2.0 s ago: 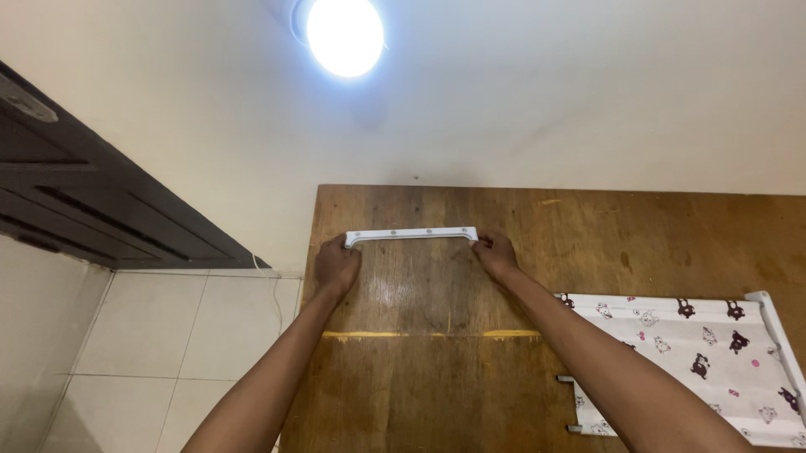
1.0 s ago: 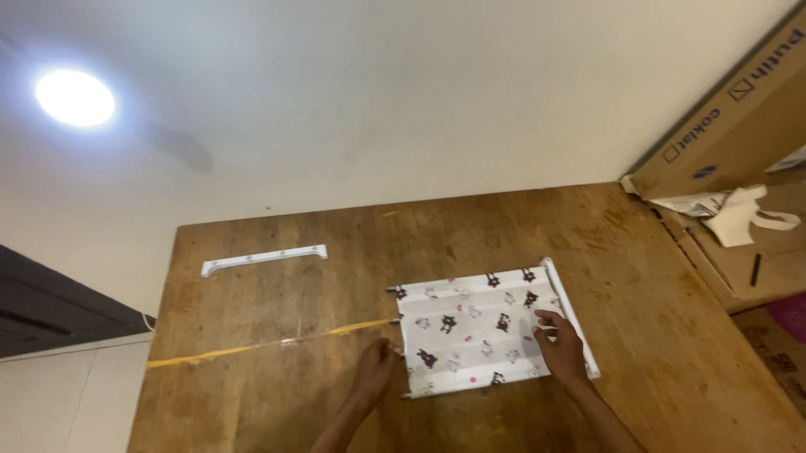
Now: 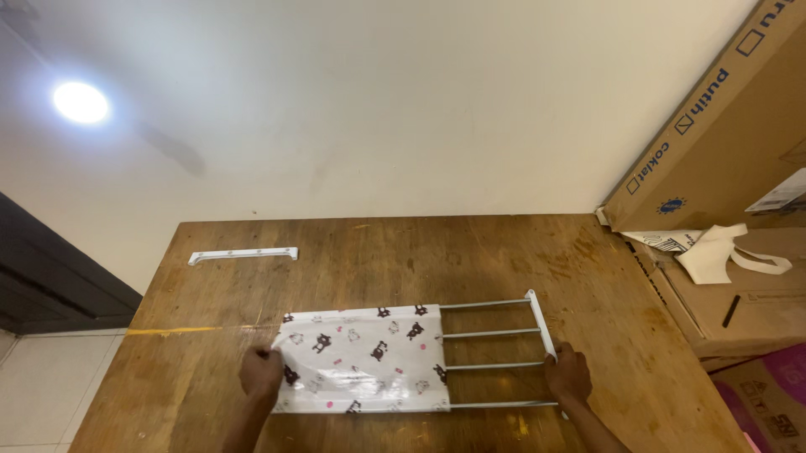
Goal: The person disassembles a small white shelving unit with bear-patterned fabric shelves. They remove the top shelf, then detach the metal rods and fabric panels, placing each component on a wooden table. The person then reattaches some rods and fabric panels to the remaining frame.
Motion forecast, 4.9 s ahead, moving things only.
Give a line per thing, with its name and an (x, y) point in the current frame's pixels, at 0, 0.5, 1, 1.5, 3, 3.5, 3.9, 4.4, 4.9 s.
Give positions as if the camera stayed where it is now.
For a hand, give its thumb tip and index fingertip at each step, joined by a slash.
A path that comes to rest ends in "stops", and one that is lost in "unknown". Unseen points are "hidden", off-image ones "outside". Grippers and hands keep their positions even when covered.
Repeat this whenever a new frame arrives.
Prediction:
bear-patterned fabric panel: (361, 360) (248, 282) (407, 259) (415, 283) (429, 258) stops
white plastic side bracket: (549, 346) (547, 335) (538, 307) hidden (552, 350) (504, 362) (496, 304) (500, 324) (511, 321)
silver metal rod: (460, 306) (460, 306) (460, 306) (460, 306) (460, 306) (460, 306) (380, 249) (372, 277) (337, 292)
silver metal rod: (463, 335) (463, 335) (463, 335) (463, 335) (463, 335) (463, 335) (387, 289) (377, 320) (380, 331)
silver metal rod: (466, 366) (466, 366) (466, 366) (466, 366) (466, 366) (466, 366) (403, 324) (395, 355) (396, 367)
silver metal rod: (471, 405) (471, 405) (471, 405) (471, 405) (471, 405) (471, 405) (412, 362) (399, 391) (404, 398)
left hand: (276, 350)/(269, 352) (187, 271)/(182, 260) (314, 234)/(313, 220) (347, 288)/(329, 269) (400, 367)/(396, 340) (342, 354)/(340, 344) (435, 263)/(418, 226) (491, 264)/(480, 275) (475, 273)/(455, 274)
right hand: (549, 355)/(556, 352) (527, 338)/(545, 319) (496, 269)/(485, 279) (492, 266)/(488, 256) (517, 352)/(520, 327) (492, 327)/(501, 310) (482, 266)/(480, 256) (496, 280)/(485, 282) (514, 261)/(498, 283)

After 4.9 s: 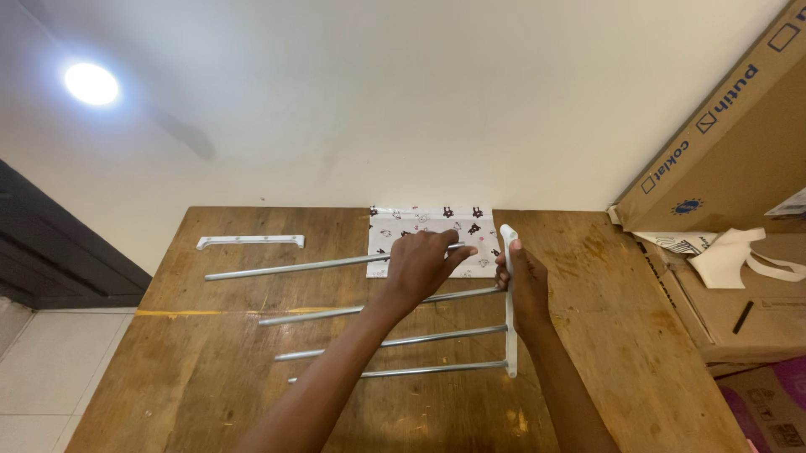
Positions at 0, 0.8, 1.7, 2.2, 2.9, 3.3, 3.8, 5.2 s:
white plastic side bracket: (510, 303) (470, 356) (471, 349) (487, 326) (487, 326) (487, 326) (487, 326) (509, 311)
silver metal rod: (335, 263) (349, 310) (339, 310) (300, 288) (254, 225) (264, 213) (261, 206) (269, 207)
silver metal rod: (378, 306) (368, 323) (376, 325) (387, 327) (387, 327) (387, 327) (387, 327) (402, 287)
silver metal rod: (393, 342) (369, 361) (370, 361) (384, 359) (384, 359) hidden hidden (401, 327)
silver metal rod: (398, 372) (364, 399) (370, 400) (370, 396) hidden hidden hidden (407, 367)
left hand: (476, 252)/(456, 252) (450, 338)/(446, 324) (424, 315)/(430, 299) (377, 306)/(386, 297) (168, 236)/(165, 225) (188, 219)/(170, 203) (193, 216)/(177, 200) (460, 304)/(465, 280)
right hand: (517, 243)/(499, 264) (476, 291)/(462, 308) (468, 327)/(462, 326) (398, 295)/(398, 294) (330, 215)/(335, 217) (338, 209)/(342, 210) (325, 211)/(342, 202) (502, 300)/(496, 294)

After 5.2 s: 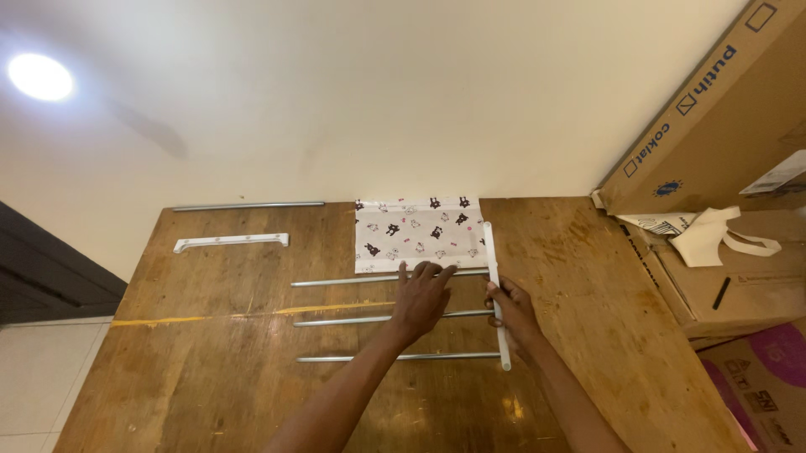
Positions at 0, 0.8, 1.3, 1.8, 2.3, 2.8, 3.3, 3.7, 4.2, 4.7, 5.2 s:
white plastic side bracket: (496, 296) (523, 279) (475, 319) (476, 314) (476, 314) (476, 314) (476, 314) (476, 314) (476, 314) (479, 322) (477, 337)
silver metal rod: (389, 278) (352, 277) (333, 295) (342, 290) (382, 276) (298, 258) (238, 215) (245, 211) stops
silver metal rod: (390, 318) (405, 299) (384, 341) (382, 347) (382, 347) (382, 347) (382, 347) (382, 347) (382, 347) (382, 347) (382, 359)
silver metal rod: (399, 357) (410, 341) (386, 379) stops
left hand: (448, 292)/(452, 268) (480, 254)/(451, 270) (424, 290)/(433, 279) (441, 295)/(440, 289) (279, 280)/(256, 268) (196, 270)/(189, 267) (150, 228)/(146, 222) (172, 222)/(171, 222) (155, 238)/(136, 238) (290, 316)/(275, 295) (370, 359)/(372, 351)
right hand: (489, 285)/(483, 280) (518, 263)/(508, 258) (466, 302)/(463, 309) (463, 282)/(456, 288) (498, 270)/(488, 276) (401, 246)/(409, 250) (327, 223)/(334, 212) (321, 217)/(330, 205) (331, 236)/(342, 222) (474, 321)/(477, 304) (478, 346)/(483, 337)

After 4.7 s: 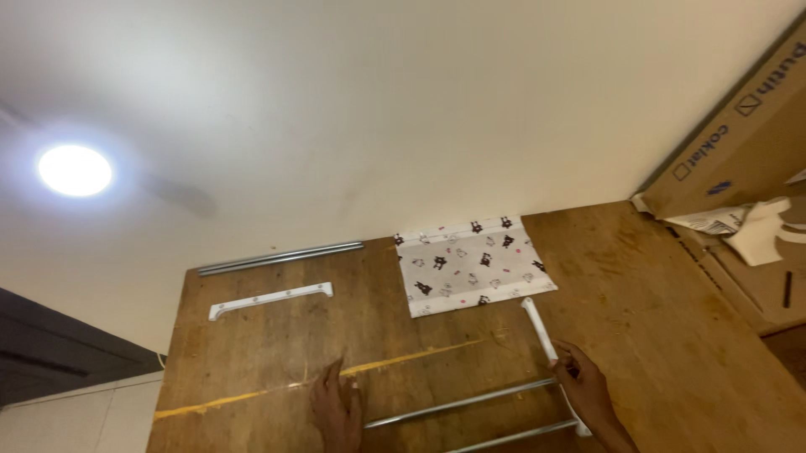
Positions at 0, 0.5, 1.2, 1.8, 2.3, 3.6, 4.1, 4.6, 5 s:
white plastic side bracket: (553, 360) (546, 373) (606, 296) (659, 288) (553, 350) (557, 337) stops
silver metal rod: (453, 404) (455, 412) (469, 346) (441, 352) (466, 334) (443, 314) (343, 278) (295, 285) (297, 278)
silver metal rod: (504, 439) (504, 439) (498, 407) (568, 375) (470, 407) stops
left hand: (356, 381)/(336, 359) (449, 419)/(449, 409) (577, 349)/(575, 329) (580, 320)/(559, 325) (549, 346)/(580, 329) (312, 331)/(303, 342) (208, 312)/(208, 307) (190, 316)/(194, 299) (207, 305)/(208, 292)
right hand: (554, 364)/(552, 343) (555, 387)/(554, 374) (616, 309)/(590, 299) (664, 303)/(651, 293) (553, 348)/(544, 349) (579, 289)/(566, 289) (455, 262)/(459, 257) (381, 281)/(387, 269) (375, 273)/(381, 259)

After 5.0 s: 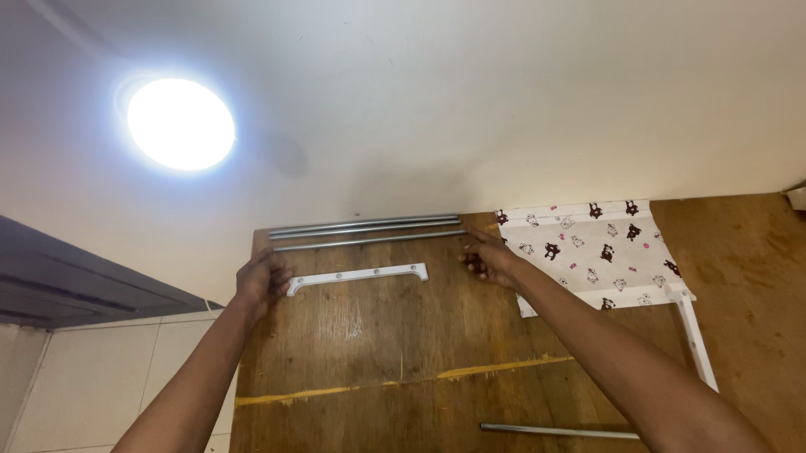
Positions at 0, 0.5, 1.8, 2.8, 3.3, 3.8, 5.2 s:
white plastic side bracket: (696, 346) (696, 346) (699, 367) outside outside outside (674, 347)
silver metal rod: (369, 240) (373, 259) stops
silver metal rod: (592, 433) (592, 433) (609, 439) outside outside outside (774, 446)
left hand: (274, 265)/(272, 247) (261, 292)/(251, 278) (615, 440)/(611, 435) outside outside outside/(805, 402) (590, 411)/(526, 395)
right hand: (469, 248)/(472, 229) (498, 262)/(495, 241) (714, 398)/(699, 399) outside outside outside outside

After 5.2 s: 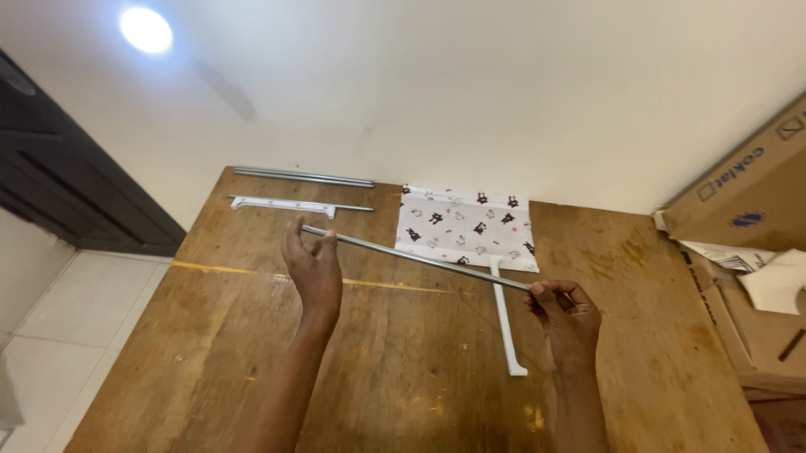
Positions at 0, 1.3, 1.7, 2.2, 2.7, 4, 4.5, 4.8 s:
silver metal rod: (301, 204) (301, 204) (295, 185) stops
silver metal rod: (418, 258) (299, 196) (298, 194) (297, 186) stops
left hand: (328, 235)/(288, 215) (212, 180)/(223, 191) (214, 169)/(225, 182) (213, 165)/(225, 178) (211, 167)/(225, 178) (243, 173)/(237, 180) (250, 176)/(240, 180) (251, 176)/(240, 180)
right hand: (540, 286)/(544, 285) (374, 209)/(383, 203) (379, 203)/(383, 197) (379, 198)/(381, 189) (379, 202)/(380, 190) (371, 208)/(366, 194) (371, 211)/(366, 197) (369, 215)/(365, 201)

